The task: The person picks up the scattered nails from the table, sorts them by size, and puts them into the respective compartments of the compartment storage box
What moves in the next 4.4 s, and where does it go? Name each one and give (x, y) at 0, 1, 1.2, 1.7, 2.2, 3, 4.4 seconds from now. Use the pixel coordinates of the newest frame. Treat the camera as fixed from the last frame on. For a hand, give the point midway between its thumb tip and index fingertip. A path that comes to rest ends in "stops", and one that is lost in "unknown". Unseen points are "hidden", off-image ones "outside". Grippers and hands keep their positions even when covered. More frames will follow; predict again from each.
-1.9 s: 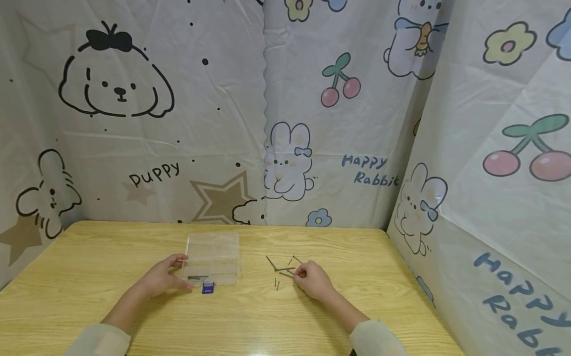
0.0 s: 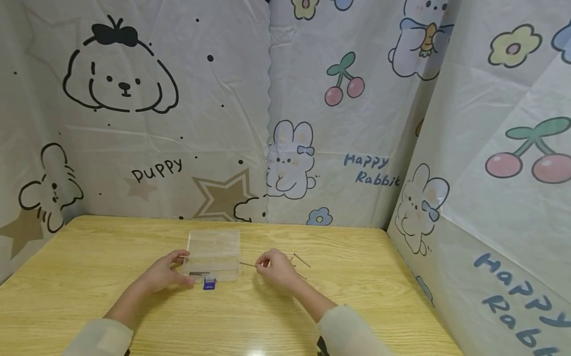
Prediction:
long dark metal nail: (249, 265) (218, 267) (214, 268) (203, 266) (198, 268) (198, 269) (200, 273)
right hand: (257, 264) (229, 267) (225, 268) (215, 266) (209, 267) (211, 268) (243, 264)

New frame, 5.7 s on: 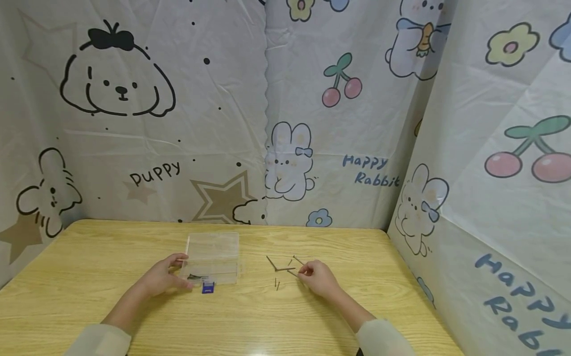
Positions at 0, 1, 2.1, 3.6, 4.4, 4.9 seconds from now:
long dark metal nail: (295, 275) (293, 274) (255, 271) (222, 271) (222, 274) (220, 276)
right hand: (298, 273) (301, 274) (265, 270) (233, 272) (233, 268) (251, 262)

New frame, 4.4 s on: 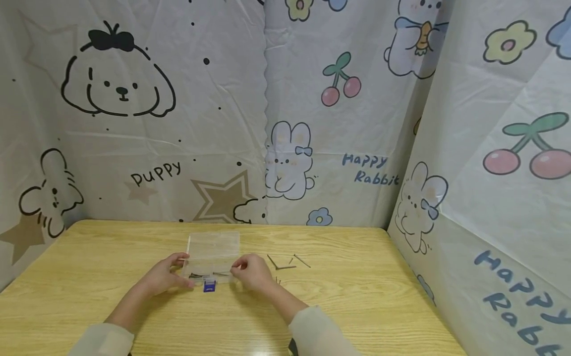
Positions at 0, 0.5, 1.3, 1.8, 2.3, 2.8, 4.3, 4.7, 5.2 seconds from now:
long silver metal nail: (302, 261) (302, 261) (302, 261) (302, 261) (302, 261) (304, 257) (254, 261) (241, 264) (228, 267)
right hand: (234, 267) (252, 261) (297, 255) (309, 262) (308, 264) (310, 260) (265, 263) (253, 265) (241, 268)

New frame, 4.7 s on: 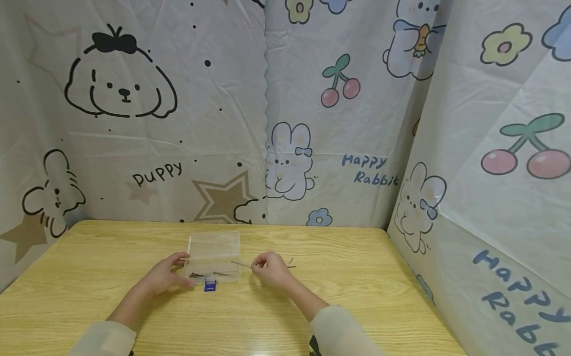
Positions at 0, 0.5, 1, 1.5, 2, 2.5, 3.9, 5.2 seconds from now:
long silver metal nail: (242, 264) (228, 267) (225, 268) (225, 268) (224, 276) (224, 276) hidden hidden
right hand: (253, 265) (241, 267) (238, 268) (237, 268) (239, 265) (259, 259) (281, 263) (276, 264)

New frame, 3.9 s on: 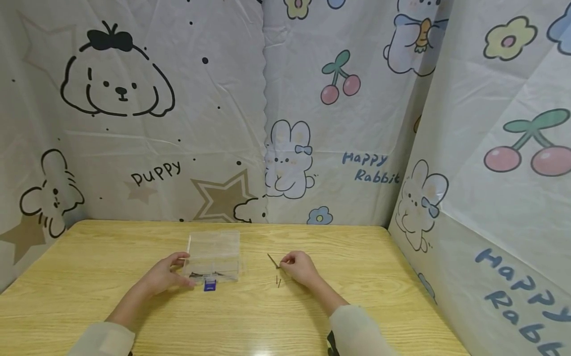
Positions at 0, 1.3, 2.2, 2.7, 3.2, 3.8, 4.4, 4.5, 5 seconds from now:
long dark metal nail: (272, 260) (268, 263) (258, 257) (246, 261) (233, 264) (224, 268) stops
right hand: (281, 262) (276, 263) (268, 260) (256, 262) (245, 265) (237, 267) stops

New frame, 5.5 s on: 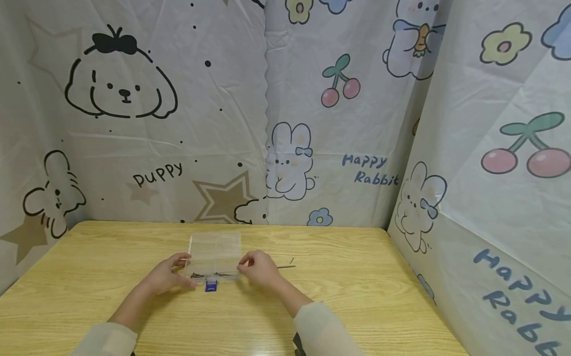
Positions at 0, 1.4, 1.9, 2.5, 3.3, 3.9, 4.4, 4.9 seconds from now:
long dark metal nail: (285, 267) (285, 267) (284, 267) (283, 265) (265, 262) (248, 264) (234, 267) (225, 267)
right hand: (239, 264) (291, 260) (293, 263) (291, 265) (275, 262) (259, 263) (245, 266) (237, 268)

